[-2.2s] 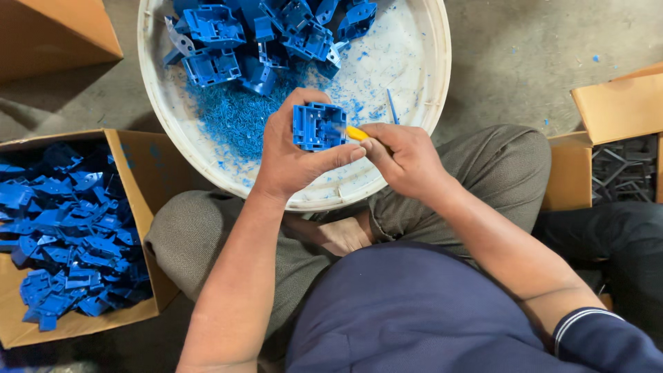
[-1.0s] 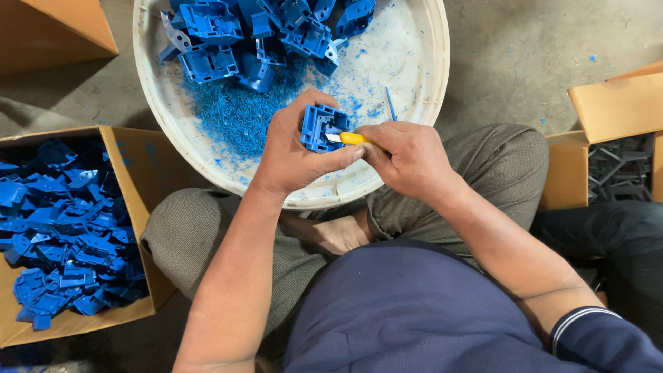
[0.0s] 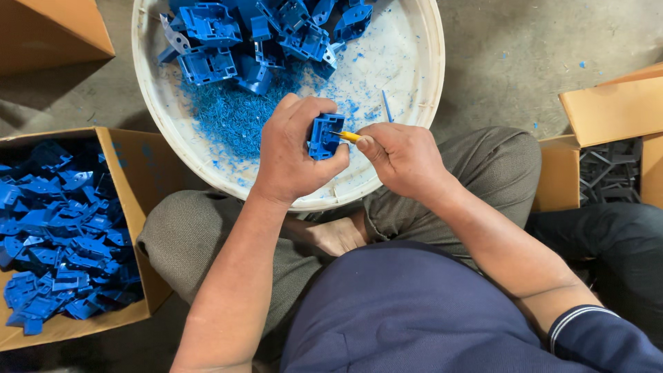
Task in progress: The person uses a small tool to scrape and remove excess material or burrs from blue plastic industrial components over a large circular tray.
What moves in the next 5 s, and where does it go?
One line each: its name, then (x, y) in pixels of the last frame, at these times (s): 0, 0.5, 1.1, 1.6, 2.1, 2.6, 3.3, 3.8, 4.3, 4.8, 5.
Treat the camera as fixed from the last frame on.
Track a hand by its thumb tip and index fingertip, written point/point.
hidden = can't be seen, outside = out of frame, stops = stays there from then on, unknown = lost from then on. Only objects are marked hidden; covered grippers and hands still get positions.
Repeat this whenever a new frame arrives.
yellow utility knife: (352, 137) (353, 137) (350, 132) (347, 137) (344, 138) (341, 144) (351, 138) (350, 137) (350, 138) (350, 139) (347, 142)
left hand: (342, 144)/(333, 114) (343, 147)/(336, 116) (364, 148)/(335, 119) (366, 152)/(332, 114) (365, 150)/(333, 118) (361, 151)/(335, 126) (360, 156)/(335, 119) (361, 157)/(336, 121) (360, 155)/(336, 119) (359, 154)/(336, 120) (355, 156)/(336, 122)
right hand: (357, 141)/(361, 139) (357, 142)/(356, 135) (366, 145)/(350, 117) (360, 138)/(354, 143) (359, 149)/(350, 143) (355, 151)/(349, 147) (363, 149)/(352, 130) (367, 151)/(352, 128) (365, 151)/(351, 129) (365, 151)/(350, 132) (359, 151)/(349, 140)

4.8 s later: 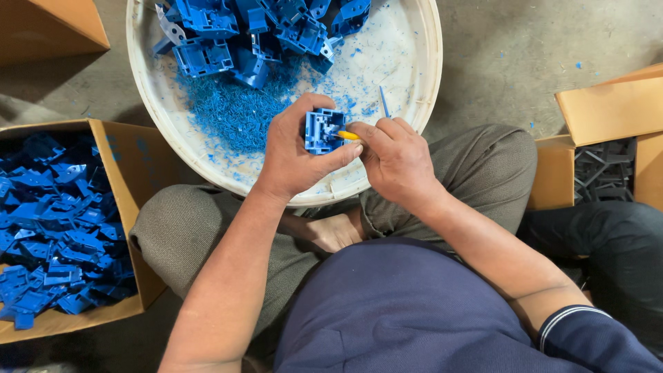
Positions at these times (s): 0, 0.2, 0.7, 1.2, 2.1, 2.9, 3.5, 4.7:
blue plastic housing: (325, 131) (326, 135) (324, 136) (328, 142) (328, 138) (328, 145) (321, 140) (366, 142)
yellow utility knife: (350, 135) (346, 138) (345, 148) (351, 154) (349, 147) (343, 160) (364, 142) (398, 140)
left hand: (359, 150)/(337, 115) (355, 152)/(337, 117) (346, 165)/(341, 128) (346, 171)/(344, 133) (359, 165)/(343, 127) (351, 176)/(345, 136) (357, 169)/(323, 117) (367, 157)/(359, 113)
right hand: (365, 147)/(350, 128) (358, 147)/(349, 136) (352, 157)/(349, 147) (354, 164)/(355, 146) (359, 153)/(354, 143) (355, 164)/(355, 158) (372, 145)/(360, 146) (379, 158)/(380, 132)

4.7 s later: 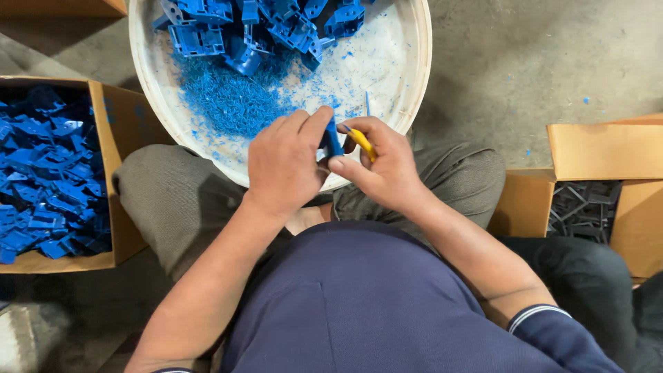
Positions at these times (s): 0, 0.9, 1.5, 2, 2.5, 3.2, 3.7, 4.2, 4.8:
blue plastic housing: (330, 140) (309, 129) (304, 158) (311, 167) (309, 171) (308, 171) (41, 177) hidden hidden
yellow utility knife: (362, 142) (345, 122) (344, 136) (344, 153) (344, 158) (343, 165) (367, 130) (377, 11) (383, 46)
blue plastic housing: (345, 20) (345, 20) (345, 20) (345, 20) (345, 20) (345, 20) (345, 20) (345, 20) (345, 62)
left hand: (331, 154)/(326, 111) (321, 141)/(308, 115) (310, 153)/(315, 138) (317, 169)/(317, 156) (316, 172)/(317, 159) (316, 171)/(320, 159) (53, 189)/(39, 174) (22, 161)/(3, 148) (289, 122)/(279, 106)
right hand: (341, 156)/(346, 132) (344, 130)/(331, 133) (347, 139)/(333, 128) (318, 169)/(339, 154) (318, 171)/(344, 161) (319, 169)/(347, 169) (352, 132)/(356, 129) (361, 32)/(364, 9) (363, 54)/(372, 38)

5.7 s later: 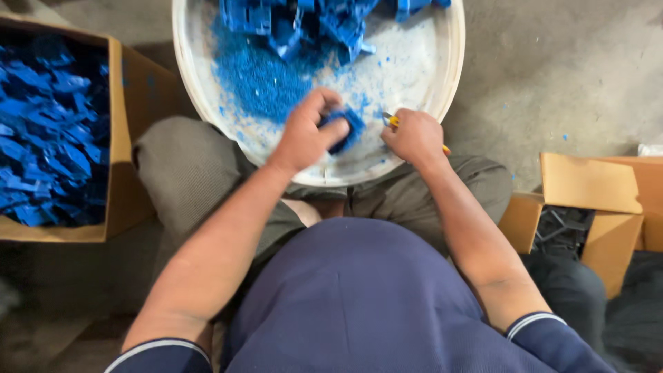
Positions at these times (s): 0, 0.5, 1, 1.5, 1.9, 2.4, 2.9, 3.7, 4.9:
yellow utility knife: (397, 123) (347, 121) (370, 125) (366, 129) (364, 135) (359, 147) (365, 136) (366, 142) (383, 127)
blue plastic housing: (343, 130) (302, 106) (357, 113) (352, 112) (359, 117) (361, 117) (364, 118) (360, 117) (371, 97)
left hand: (343, 125)/(340, 105) (301, 86)/(305, 77) (355, 91)/(350, 92) (358, 98)/(353, 100) (360, 103)/(354, 104) (359, 97)/(352, 99) (364, 102)/(357, 104) (365, 99)/(357, 101) (348, 85)/(357, 102)
right hand: (388, 129)/(399, 129) (345, 129)/(341, 119) (336, 162)/(362, 119) (334, 161)/(361, 128) (334, 158)/(364, 136) (332, 157)/(362, 151) (334, 160)/(365, 137) (337, 155)/(367, 147) (361, 125)/(372, 130)

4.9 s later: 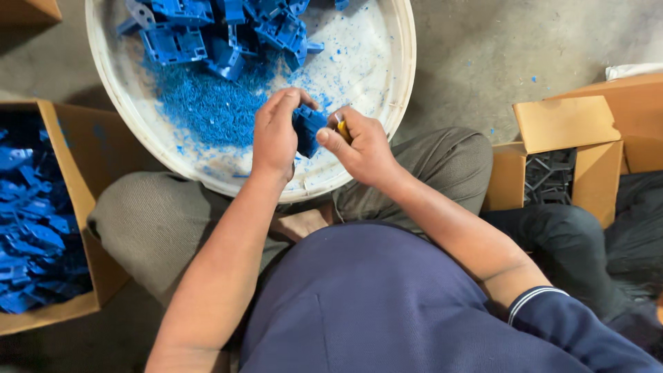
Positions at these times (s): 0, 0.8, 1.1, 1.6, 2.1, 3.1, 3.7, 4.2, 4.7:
yellow utility knife: (342, 127) (334, 121) (331, 123) (329, 123) (338, 139) (337, 129) (330, 130) (323, 131) (348, 128)
blue plastic housing: (309, 130) (312, 130) (315, 128) (317, 123) (319, 122) (319, 103) (308, 121) stops
left hand: (294, 92)/(309, 107) (302, 92)/(306, 119) (306, 106)/(314, 119) (310, 93)/(312, 116) (308, 96)/(308, 119) (313, 105)/(309, 108) (301, 81)/(293, 108) (305, 83)/(296, 108) (305, 84)/(296, 111)
right hand: (318, 132)/(332, 131) (303, 161)/(333, 121) (306, 157)/(336, 126) (307, 145)/(331, 122) (317, 144)/(342, 147) (314, 135)/(344, 138) (325, 133)/(321, 127) (323, 134)/(321, 129) (320, 137)/(322, 125)

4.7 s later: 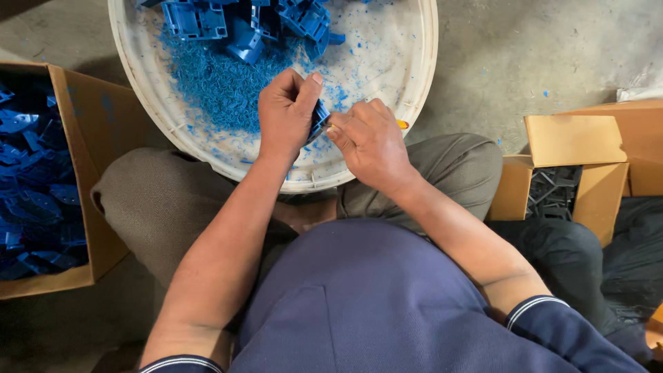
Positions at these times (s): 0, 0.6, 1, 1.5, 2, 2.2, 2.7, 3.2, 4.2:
yellow utility knife: (357, 126) (358, 109) (348, 116) (341, 121) (336, 131) (339, 129) (339, 130) (339, 130) (344, 125)
left hand: (318, 77)/(305, 104) (331, 83)/(319, 90) (332, 84)/(319, 100) (331, 85)/(320, 101) (327, 79)/(314, 99) (322, 75)/(312, 98) (322, 75)/(312, 99) (320, 73)/(312, 100) (286, 74)/(297, 87)
right hand: (328, 133)/(331, 121) (356, 114)/(348, 100) (316, 151)/(340, 113) (312, 153)/(340, 119) (312, 146)/(339, 133) (311, 148)/(335, 128) (310, 149)/(340, 129) (311, 148)/(340, 131) (318, 128)/(345, 134)

